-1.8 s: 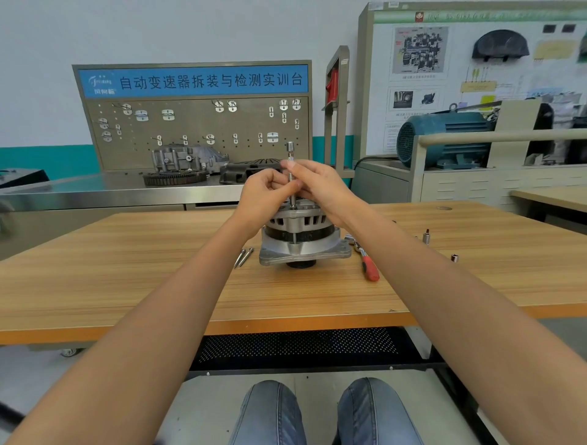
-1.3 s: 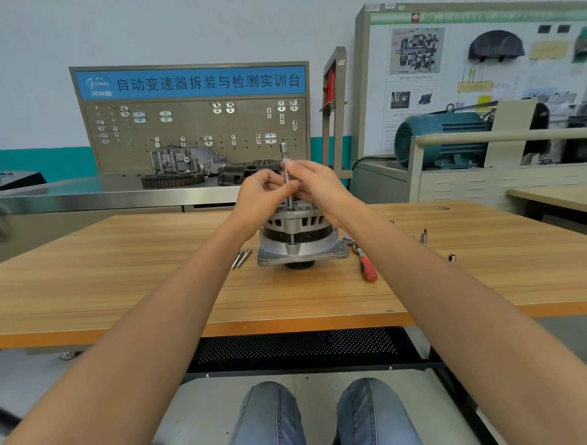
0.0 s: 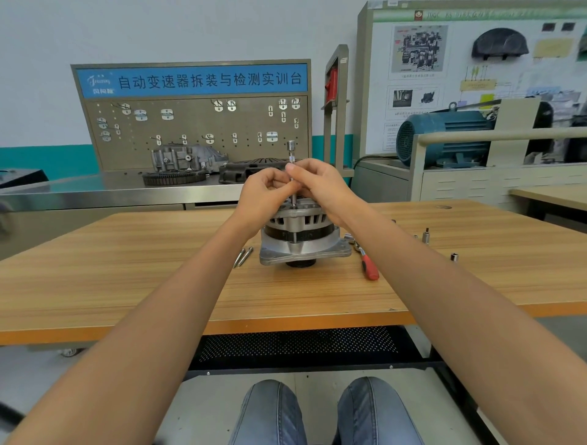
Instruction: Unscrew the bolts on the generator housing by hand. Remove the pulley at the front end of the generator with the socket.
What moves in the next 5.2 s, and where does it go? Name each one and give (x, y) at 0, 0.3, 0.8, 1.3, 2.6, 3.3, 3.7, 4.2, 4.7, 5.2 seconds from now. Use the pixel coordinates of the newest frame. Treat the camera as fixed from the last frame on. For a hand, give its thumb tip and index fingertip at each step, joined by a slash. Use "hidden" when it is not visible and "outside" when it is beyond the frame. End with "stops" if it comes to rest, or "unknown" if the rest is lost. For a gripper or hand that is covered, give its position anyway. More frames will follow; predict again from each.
short chrome extension bar: (292, 164) (293, 164) (292, 164) (292, 165) (315, 159) (300, 165) (305, 165) (301, 164) (307, 160) (299, 166)
slim chrome socket: (293, 199) (293, 199) (294, 198) (293, 199) (311, 186) (305, 192) (310, 191) (309, 193) (310, 189) (309, 183)
long steel bolt: (294, 234) (295, 234) (295, 234) (295, 234) (290, 225) (286, 193) (222, 187) (226, 213) (230, 236) (233, 256)
left hand: (300, 182)/(297, 183) (297, 180)/(300, 182) (294, 178)/(300, 181) (295, 179)/(301, 181) (296, 202)/(297, 203) (294, 173)/(288, 177) (210, 171)/(219, 174) (241, 241)/(233, 245) (248, 247)/(243, 243) (275, 138)/(283, 123)
right hand: (285, 168)/(284, 172) (291, 166)/(278, 168) (292, 164)/(281, 168) (292, 165)/(279, 167) (314, 160)/(303, 162) (300, 165)/(288, 172) (303, 165)/(293, 173) (300, 167)/(289, 173) (305, 161)/(295, 165) (298, 166)/(289, 178)

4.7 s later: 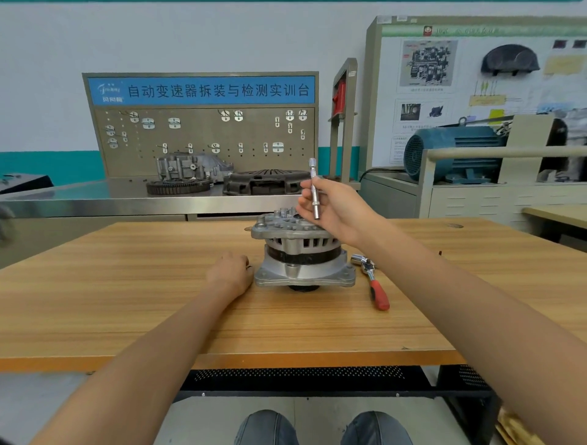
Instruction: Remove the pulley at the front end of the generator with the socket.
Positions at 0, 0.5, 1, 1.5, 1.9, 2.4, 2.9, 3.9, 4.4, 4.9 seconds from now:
short chrome extension bar: (314, 178) (306, 185) (331, 199) (354, 212) hidden hidden hidden (399, 288) stops
slim chrome socket: (316, 209) (316, 203) (315, 197) (314, 192) hidden hidden hidden (403, 298) stops
long steel bolt: (229, 256) (232, 277) stops
large chrome socket with side handle: (363, 262) (363, 262) (363, 262) (363, 262) (363, 262) (363, 262) (363, 262) (384, 262) (390, 232) (381, 233)
left hand: (249, 265)/(244, 260) (280, 156)/(289, 139) (320, 197)/(329, 189) (311, 197)/(316, 188) (411, 251)/(408, 250) (396, 276)/(389, 271) (399, 280)/(383, 275) (373, 266)/(374, 258) (379, 247)/(377, 225) (371, 236)/(369, 236)
right hand: (312, 180)/(301, 183) (304, 184)/(295, 197) (313, 191)/(309, 208) (341, 198)/(336, 210) (395, 249)/(391, 252) (398, 269)/(396, 272) (391, 279)/(396, 279) (380, 264)/(381, 260) (382, 232)/(385, 237) (377, 238)/(382, 234)

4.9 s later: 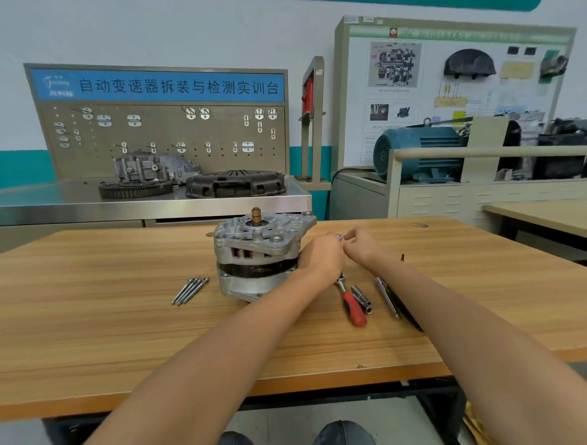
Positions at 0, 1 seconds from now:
large chrome socket with side handle: (340, 239) (332, 260)
left hand: (332, 242)/(331, 241) (329, 262)/(325, 254)
right hand: (340, 243)/(345, 238) (336, 239)/(337, 253)

